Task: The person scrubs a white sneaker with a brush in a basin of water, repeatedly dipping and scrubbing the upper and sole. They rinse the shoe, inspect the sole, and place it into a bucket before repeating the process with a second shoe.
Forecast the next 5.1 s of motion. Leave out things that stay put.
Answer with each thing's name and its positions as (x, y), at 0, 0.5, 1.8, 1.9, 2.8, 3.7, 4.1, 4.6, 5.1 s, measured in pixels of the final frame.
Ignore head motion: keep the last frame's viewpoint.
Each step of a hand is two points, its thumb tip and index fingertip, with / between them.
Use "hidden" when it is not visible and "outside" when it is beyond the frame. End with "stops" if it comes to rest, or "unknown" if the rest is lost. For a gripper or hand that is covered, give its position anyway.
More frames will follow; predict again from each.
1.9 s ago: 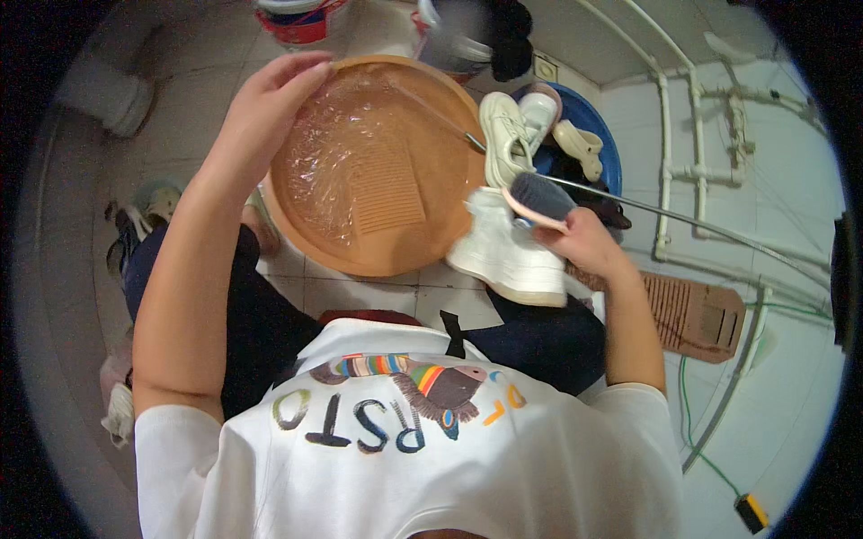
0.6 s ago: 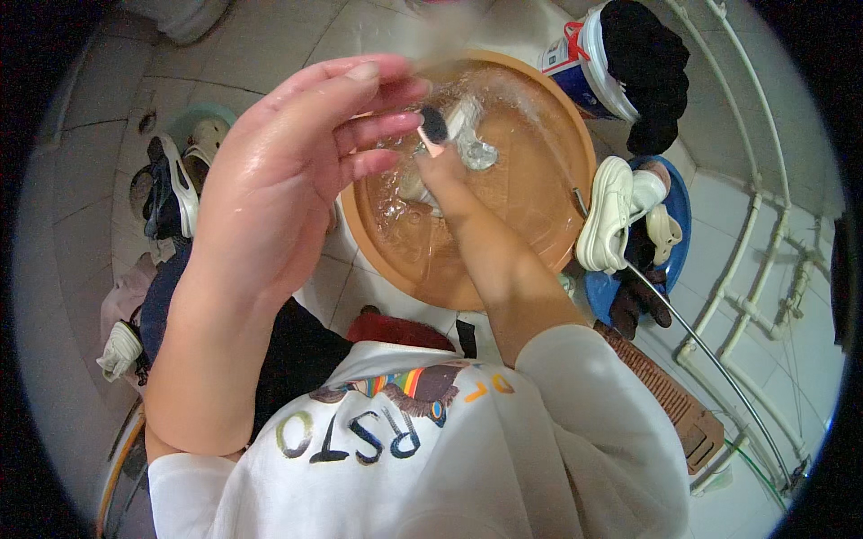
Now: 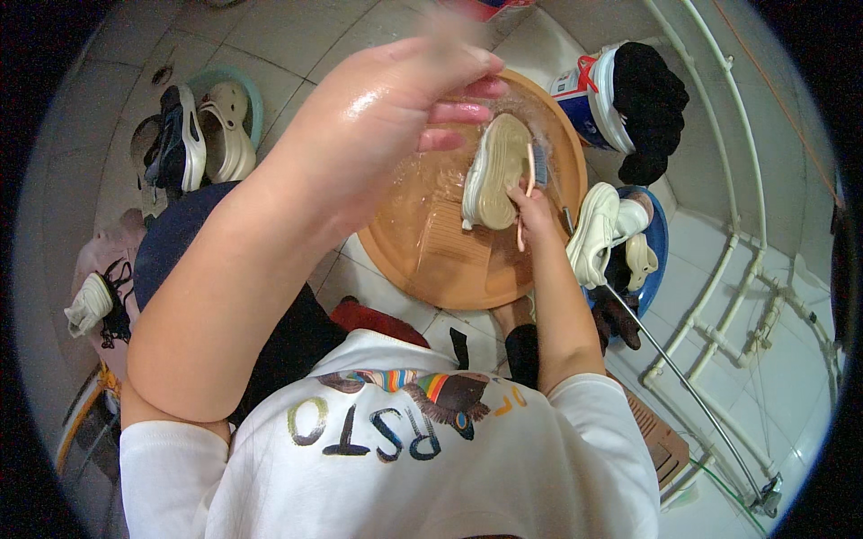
white sneaker with tan sole: (495, 171) (490, 153) (413, 187) (423, 177) (410, 191) (547, 180) (571, 193) (520, 184) (468, 205)
peach scrub brush with dark bristles: (533, 178) (474, 139) (452, 150) (463, 150) (459, 127) (607, 188) (636, 209) (545, 225) (501, 235)
left hand: (474, 50)/(499, 69) (463, 57)/(487, 75) (409, 35)/(445, 54) (407, 31)/(445, 51) (398, 38)/(434, 56) (503, 146)/(484, 130) (532, 156)/(509, 157) (502, 175)/(475, 136) (456, 209)/(463, 176)
right hand: (509, 182)/(511, 179) (461, 161)/(492, 140) (419, 151)/(444, 143) (429, 154)/(450, 147) (405, 151)/(436, 142) (541, 222)/(563, 181) (565, 238)/(592, 193) (552, 203)/(523, 176) (503, 231)/(501, 233)

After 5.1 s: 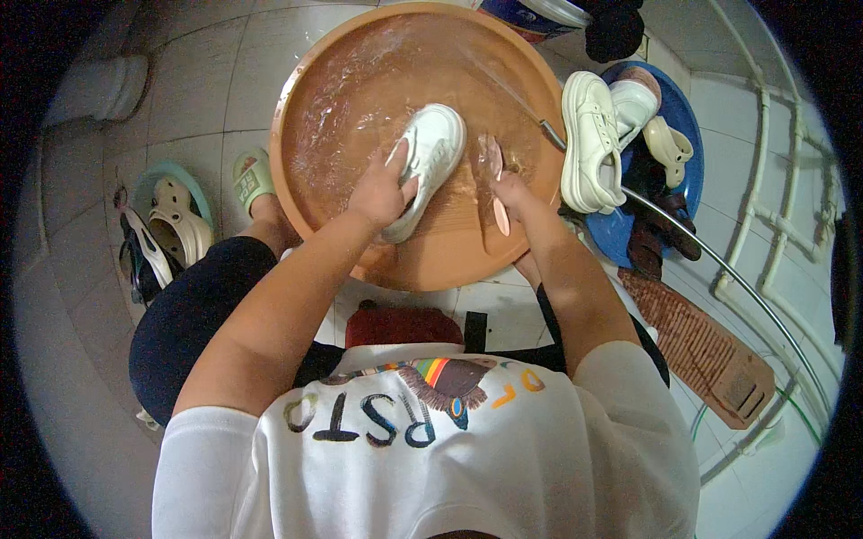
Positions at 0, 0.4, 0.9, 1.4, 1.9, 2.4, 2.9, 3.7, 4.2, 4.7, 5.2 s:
white sneaker with tan sole: (423, 168) (423, 179) (417, 174) (417, 135) (403, 137) (415, 127) (417, 172) (413, 168) (410, 167) (420, 169) (425, 168)
peach scrub brush with dark bristles: (495, 175) (438, 148) (435, 130) (489, 115) (443, 107) (389, 153) (503, 142) (491, 132) (422, 196) (499, 130) (460, 99)
left hand: (410, 179)/(402, 140) (398, 187)/(395, 149) (400, 188)/(384, 171) (389, 160)/(353, 136) (389, 188)/(356, 143) (397, 187)/(364, 148) (395, 187)/(387, 195) (390, 184)/(384, 204) (385, 188)/(377, 200) (392, 192)/(380, 194) (390, 192)/(385, 188)
right hand: (495, 171)/(495, 173) (454, 168)/(453, 154) (439, 149)/(444, 132) (478, 132)/(491, 124) (442, 141)/(453, 114) (414, 161)/(415, 137) (490, 138)/(496, 134) (483, 131)/(489, 129) (438, 208)/(432, 186) (491, 136)/(495, 134) (453, 113)/(461, 114)

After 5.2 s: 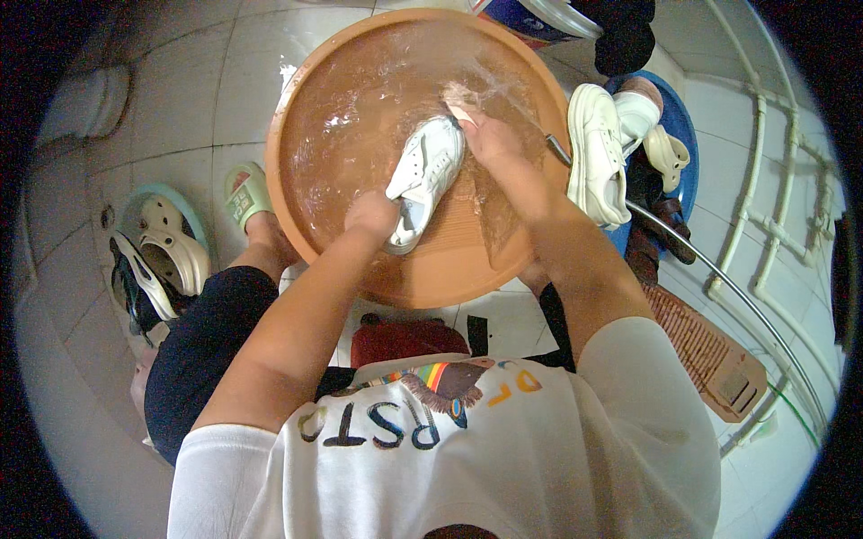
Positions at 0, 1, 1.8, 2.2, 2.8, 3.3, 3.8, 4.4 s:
white sneaker with tan sole: (425, 181) (403, 179) (425, 179) (422, 172) (433, 154) (437, 174) (419, 168) (408, 173)
peach scrub brush with dark bristles: (461, 109) (451, 134) (458, 124) (501, 148) (488, 143) (429, 148) (461, 145) (438, 107)
left hand: (391, 207)/(384, 201) (380, 196)/(374, 206) (387, 192)/(389, 179) (379, 190)/(388, 164) (414, 183)/(428, 154) (427, 200)/(408, 166) (419, 193)/(387, 176) (400, 180)/(388, 187)
right hand: (455, 125)/(461, 125) (453, 169)/(452, 142) (462, 145)/(468, 133) (491, 144)/(493, 128) (488, 156)/(490, 146) (446, 178)/(445, 151) (471, 162)/(479, 142) (437, 134)/(442, 114)

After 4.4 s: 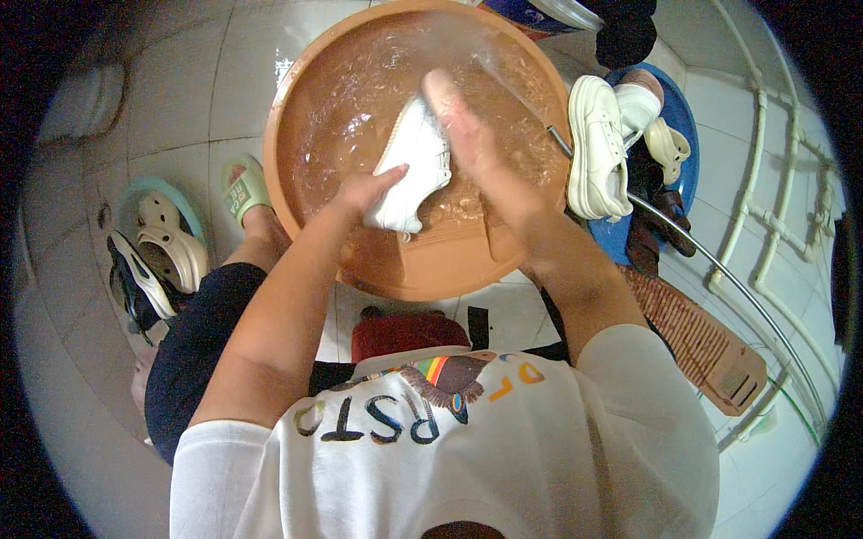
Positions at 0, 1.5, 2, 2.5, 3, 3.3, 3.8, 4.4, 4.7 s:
white sneaker with tan sole: (411, 164) (415, 135) (426, 144) (422, 143) (415, 162) (401, 176) (412, 167) (409, 176) (415, 172)
peach scrub brush with dark bristles: (442, 98) (436, 188) (494, 140) (482, 105) (437, 115) (413, 116) (499, 141) (397, 145) (479, 110)
left hand: (403, 171)/(390, 178) (389, 146)/(391, 158) (405, 148)/(390, 143) (394, 147)/(393, 151) (408, 156)/(385, 132) (396, 170)/(381, 161) (387, 153)/(376, 145) (396, 162)/(374, 150) (397, 164)/(374, 158)
right hand: (440, 125)/(446, 105) (442, 204)/(447, 173) (488, 147)/(488, 140) (479, 119)/(484, 107) (453, 138)/(456, 120) (425, 145)/(428, 126) (492, 146)/(497, 133) (410, 166)/(409, 141) (474, 115)/(477, 116)

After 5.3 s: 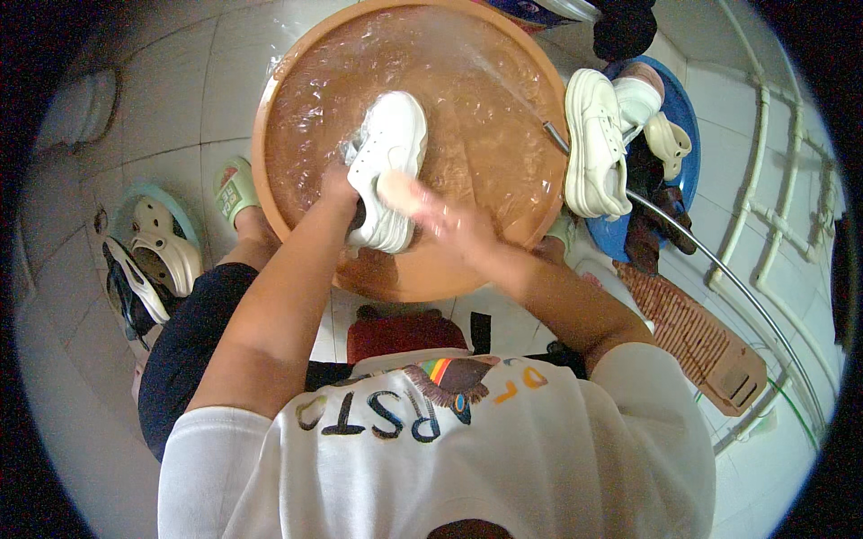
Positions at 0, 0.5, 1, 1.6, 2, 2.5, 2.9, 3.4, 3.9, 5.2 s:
white sneaker with tan sole: (386, 170) (386, 145) (378, 125) (378, 125) (373, 152) (375, 122) (385, 119) (398, 118) (411, 161) (410, 190)
peach scrub brush with dark bristles: (402, 194) (489, 124) (446, 112) (451, 125) (442, 144) (482, 122) (483, 97) (497, 147) (444, 84) (408, 147)
left hand: (371, 162)/(355, 166) (333, 146)/(347, 148) (430, 162)/(412, 158) (417, 119)/(436, 121) (420, 142)/(435, 137) (402, 114)/(426, 119) (404, 102)/(417, 104) (406, 154)/(402, 153) (416, 116)/(418, 121) (383, 126)/(422, 138)
right hand: (423, 215)/(418, 188) (487, 126)/(485, 124) (452, 133)/(458, 111) (461, 153)/(472, 128) (460, 166)/(463, 151) (482, 143)/(487, 130) (476, 124)/(483, 111) (492, 152)/(492, 147) (451, 113)/(458, 97) (418, 183)/(415, 165)

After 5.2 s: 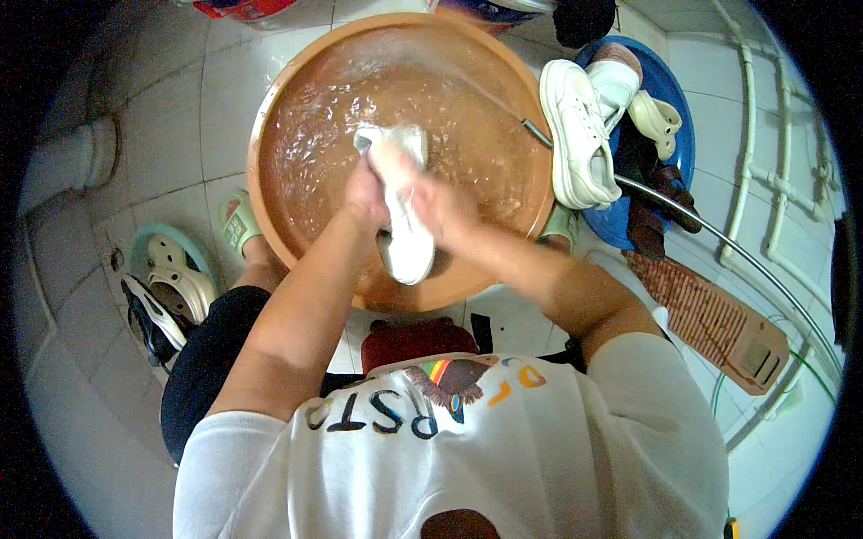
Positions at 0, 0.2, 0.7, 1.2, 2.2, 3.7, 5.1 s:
white sneaker with tan sole: (402, 205) (401, 200) (400, 197) (396, 174) (405, 139) (407, 231) (399, 122)
peach scrub brush with dark bristles: (392, 164) (425, 109) (434, 112) (457, 117) (436, 108) (549, 177) (461, 163)
left hand: (367, 147)/(407, 153) (371, 143)/(405, 151) (385, 150)/(392, 149) (372, 142)/(364, 143) (368, 165)/(372, 165) (364, 169)/(425, 116) (190, 115)/(235, 103)
right hand: (407, 197)/(402, 180) (430, 137)/(433, 137) (443, 143)/(447, 125) (461, 136)/(468, 123) (395, 134)/(424, 115) (456, 302)/(533, 167) (419, 117)/(407, 121)

